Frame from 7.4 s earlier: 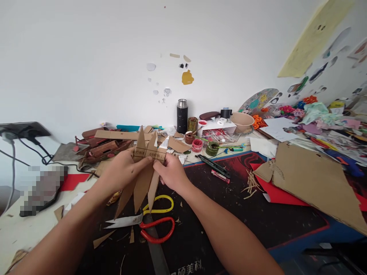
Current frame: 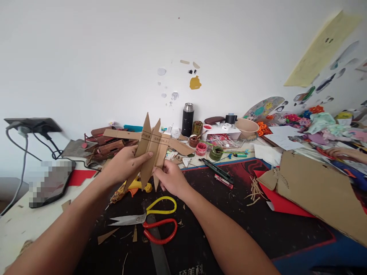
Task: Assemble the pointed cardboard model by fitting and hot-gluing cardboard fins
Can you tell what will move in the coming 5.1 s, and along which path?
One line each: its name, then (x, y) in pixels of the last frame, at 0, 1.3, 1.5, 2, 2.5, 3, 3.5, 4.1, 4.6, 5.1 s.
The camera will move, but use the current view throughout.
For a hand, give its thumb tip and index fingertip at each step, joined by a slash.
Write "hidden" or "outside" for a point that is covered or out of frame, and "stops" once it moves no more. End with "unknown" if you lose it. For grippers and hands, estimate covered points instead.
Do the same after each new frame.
pointed three-panel cardboard piece: (149, 154) (157, 156) (157, 156) (157, 157) (155, 157) (150, 156) (157, 158) (152, 161) stops
right hand: (152, 168)/(155, 171) (153, 170)/(157, 172) (154, 170)/(157, 171) (155, 171)/(158, 171) (156, 171)/(159, 173) (153, 171)/(156, 174) (155, 173)/(157, 173) (156, 166)/(159, 172) (158, 165)/(159, 170) (160, 164)/(160, 169)

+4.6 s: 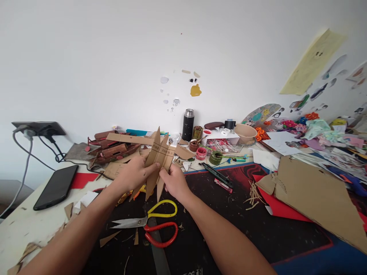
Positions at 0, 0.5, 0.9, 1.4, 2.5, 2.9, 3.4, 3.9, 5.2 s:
pointed three-panel cardboard piece: (156, 166) (156, 165) (156, 167) (156, 169) (151, 172) (150, 171) (150, 169) (152, 170) (154, 170)
left hand: (161, 162)/(158, 166) (161, 162)/(159, 164) (162, 165)/(161, 168) (162, 163)/(161, 163) (150, 157)/(153, 152) (149, 156)/(150, 152) (147, 155)/(148, 151) (151, 161)/(153, 154) (151, 169)/(152, 162)
right hand: (159, 169)/(161, 174) (161, 167)/(162, 173) (164, 165)/(165, 171) (165, 163)/(165, 171) (155, 173)/(165, 180) (153, 174)/(163, 182) (151, 176)/(157, 182) (152, 176)/(164, 185) (154, 176)/(159, 186)

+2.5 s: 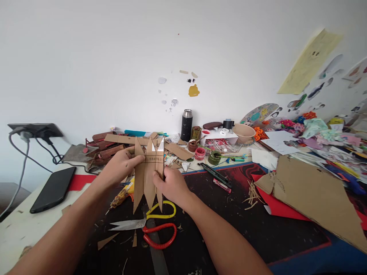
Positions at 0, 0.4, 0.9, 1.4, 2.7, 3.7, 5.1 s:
pointed three-panel cardboard piece: (149, 173) (148, 172) (149, 170) (151, 171) (153, 171) (154, 172) (153, 161)
left hand: (148, 158)/(151, 153) (147, 157)/(148, 153) (145, 156)/(146, 152) (149, 162)/(151, 155) (149, 170)/(151, 162) (154, 166)/(157, 160) (147, 165)/(146, 159)
right hand: (153, 174)/(163, 181) (151, 175)/(162, 183) (150, 177)/(156, 183) (150, 177)/(163, 186) (153, 177)/(157, 187) (152, 176)/(154, 183) (162, 157)/(164, 172)

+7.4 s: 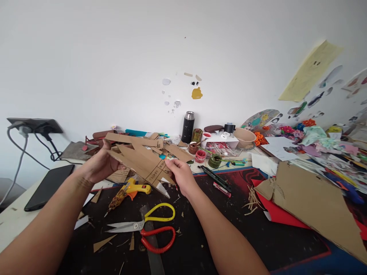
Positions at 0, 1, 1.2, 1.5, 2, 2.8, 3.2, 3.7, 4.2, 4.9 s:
pointed three-panel cardboard piece: (143, 163) (137, 148) (134, 147) (138, 148) (137, 158) (151, 176) (150, 178) (152, 178) (153, 176) (155, 174)
left hand: (114, 137)/(131, 144) (137, 150)/(136, 144) (133, 148)/(132, 142) unknown
right hand: (164, 159)/(166, 169) (170, 154)/(169, 166) (174, 151)/(170, 166) (167, 156)/(168, 167) (166, 157)/(166, 168) (162, 161)/(164, 169) (164, 159)/(166, 170) (163, 163)/(165, 168) (158, 169)/(161, 170) (155, 173)/(157, 173)

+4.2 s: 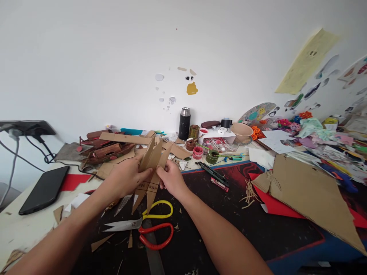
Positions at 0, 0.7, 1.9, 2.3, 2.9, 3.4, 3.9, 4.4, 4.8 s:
pointed three-panel cardboard piece: (149, 174) (151, 172) (153, 166) (145, 161) (149, 163) (149, 163) (152, 164) (148, 167) (145, 171)
left hand: (152, 167)/(151, 161) (150, 167)/(149, 163) (151, 162)/(150, 159) (152, 156)/(150, 153) (157, 158)/(154, 152) (157, 154)/(156, 152) (160, 155)/(158, 153) (135, 136)/(136, 152) (146, 146)/(139, 158)
right hand: (154, 167)/(158, 168) (152, 171)/(154, 171) (152, 173)/(155, 176) (155, 161)/(158, 174) (158, 158)/(156, 171) (154, 163)/(155, 171) (150, 165)/(154, 173) (142, 177)/(159, 181) (139, 181)/(155, 184)

